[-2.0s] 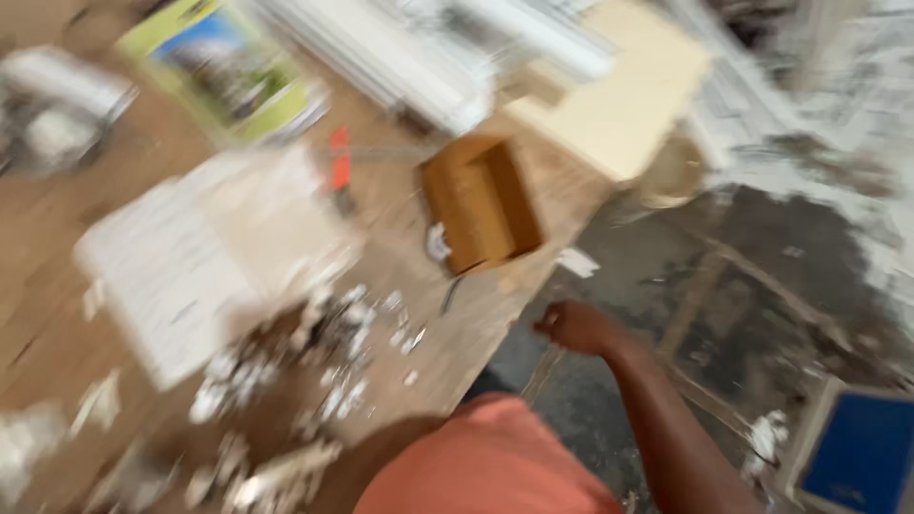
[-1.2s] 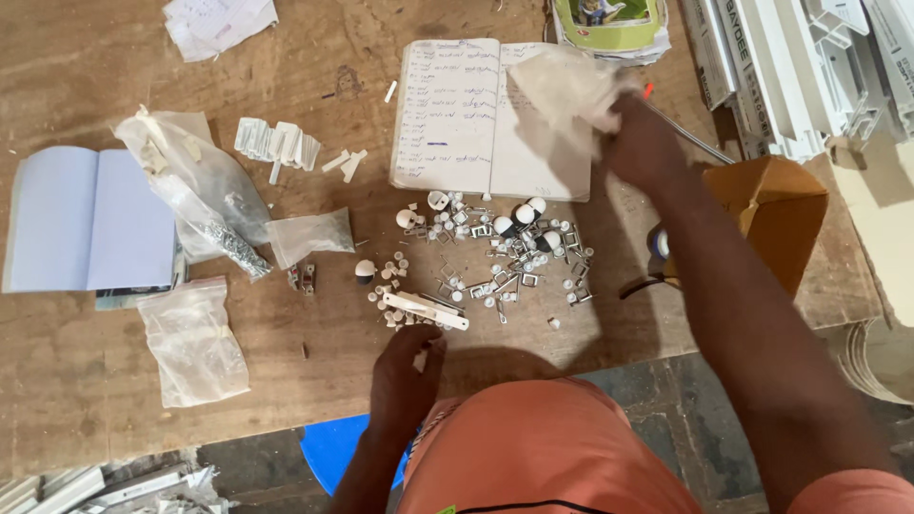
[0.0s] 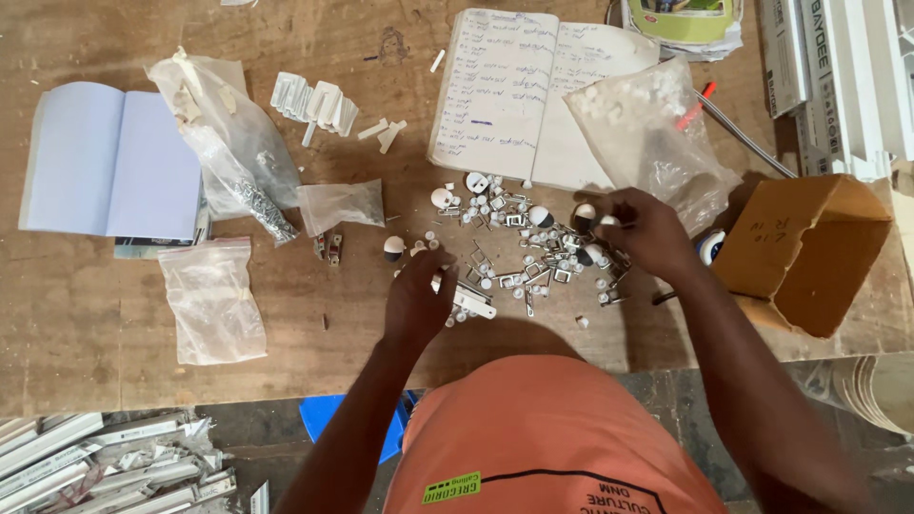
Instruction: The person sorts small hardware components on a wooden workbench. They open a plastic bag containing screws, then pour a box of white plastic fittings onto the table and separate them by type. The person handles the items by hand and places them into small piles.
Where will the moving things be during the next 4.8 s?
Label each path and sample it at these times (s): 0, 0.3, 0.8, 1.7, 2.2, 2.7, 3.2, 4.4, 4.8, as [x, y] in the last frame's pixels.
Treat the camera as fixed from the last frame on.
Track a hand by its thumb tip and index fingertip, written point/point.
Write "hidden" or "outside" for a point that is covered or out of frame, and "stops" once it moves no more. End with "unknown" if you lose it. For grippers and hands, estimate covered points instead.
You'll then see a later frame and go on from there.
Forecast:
round white plastic fitting: [441, 198] [441, 198] [441, 198] [441, 198] [445, 196] hidden hidden [453, 202] [457, 179]
left hand: [454, 269]/[451, 261] [446, 268]/[443, 262] [481, 265]/[481, 259] [448, 275]/[445, 265] [452, 202]/[441, 185] [450, 198]/[437, 190] [449, 204]/[435, 207] [448, 210]/[443, 210] [459, 215]/[461, 204]
right hand: [602, 232]/[605, 206] [604, 233]/[612, 212] [502, 222]/[487, 189] [519, 196]/[517, 181] [497, 203]/[478, 171] [480, 210]/[472, 183] [496, 216]/[483, 187] [574, 170]/[563, 183] [489, 214]/[489, 210]

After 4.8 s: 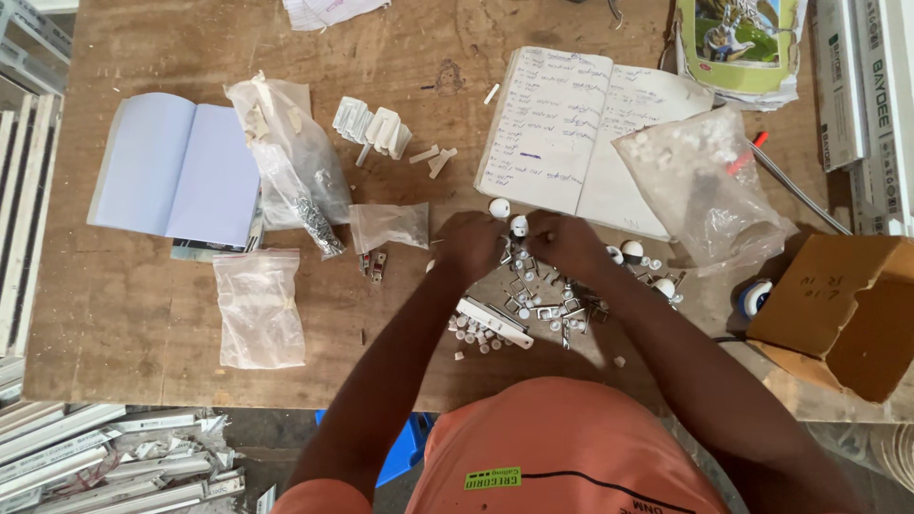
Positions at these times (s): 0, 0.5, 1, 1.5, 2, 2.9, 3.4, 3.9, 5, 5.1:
handful of small white plastic caps: [594, 229] [573, 231] [585, 240] [598, 249] [611, 259] [678, 363] [650, 351] [621, 340] [734, 367] [737, 355]
left hand: [501, 243]/[503, 233] [478, 243]/[483, 241] [520, 269]/[516, 267] [522, 258]/[521, 249] [501, 258]/[496, 268] [755, 254]/[761, 239] [492, 311]/[502, 319] [537, 298]/[550, 293] [715, 278]/[717, 261] [705, 251]/[694, 241]
right hand: [531, 245]/[531, 241] [548, 230]/[540, 233] [545, 260]/[545, 248] [554, 259]/[546, 251] [621, 228]/[602, 250] [662, 325]/[651, 339] [646, 357]/[638, 346] [627, 307]/[614, 314] [780, 361]/[741, 322] [780, 350]/[742, 311]

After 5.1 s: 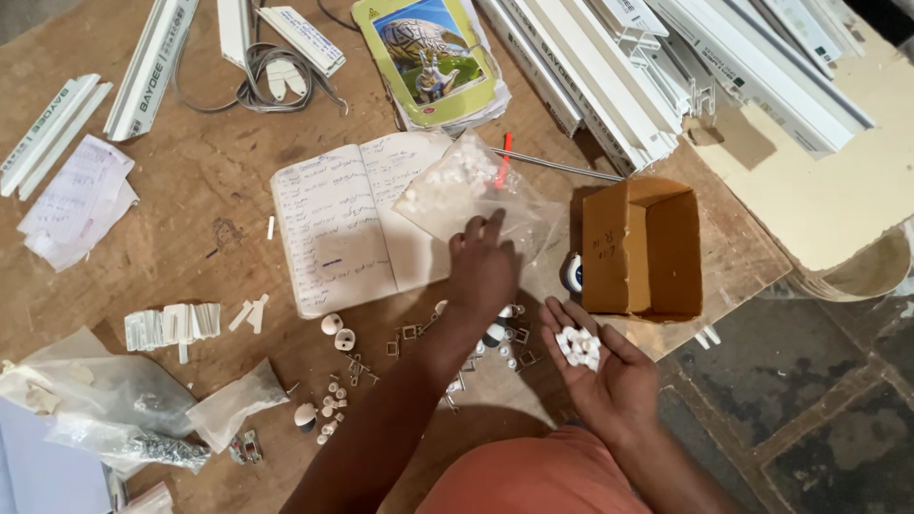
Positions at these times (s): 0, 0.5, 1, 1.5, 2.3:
clear plastic bag of white caps: [478, 197] [469, 181] [394, 180] [412, 207] [412, 207]
handful of small white plastic caps: [578, 347] [477, 212] hidden hidden hidden
left hand: [516, 260]/[506, 254] [437, 213]/[444, 181] [408, 229]/[414, 193] [460, 340]/[463, 322] [473, 341]/[477, 329]
right hand: [604, 325]/[563, 303] [501, 184]/[470, 179] [475, 201]/[452, 211] [517, 326]/[500, 301] [539, 281]/[531, 278]

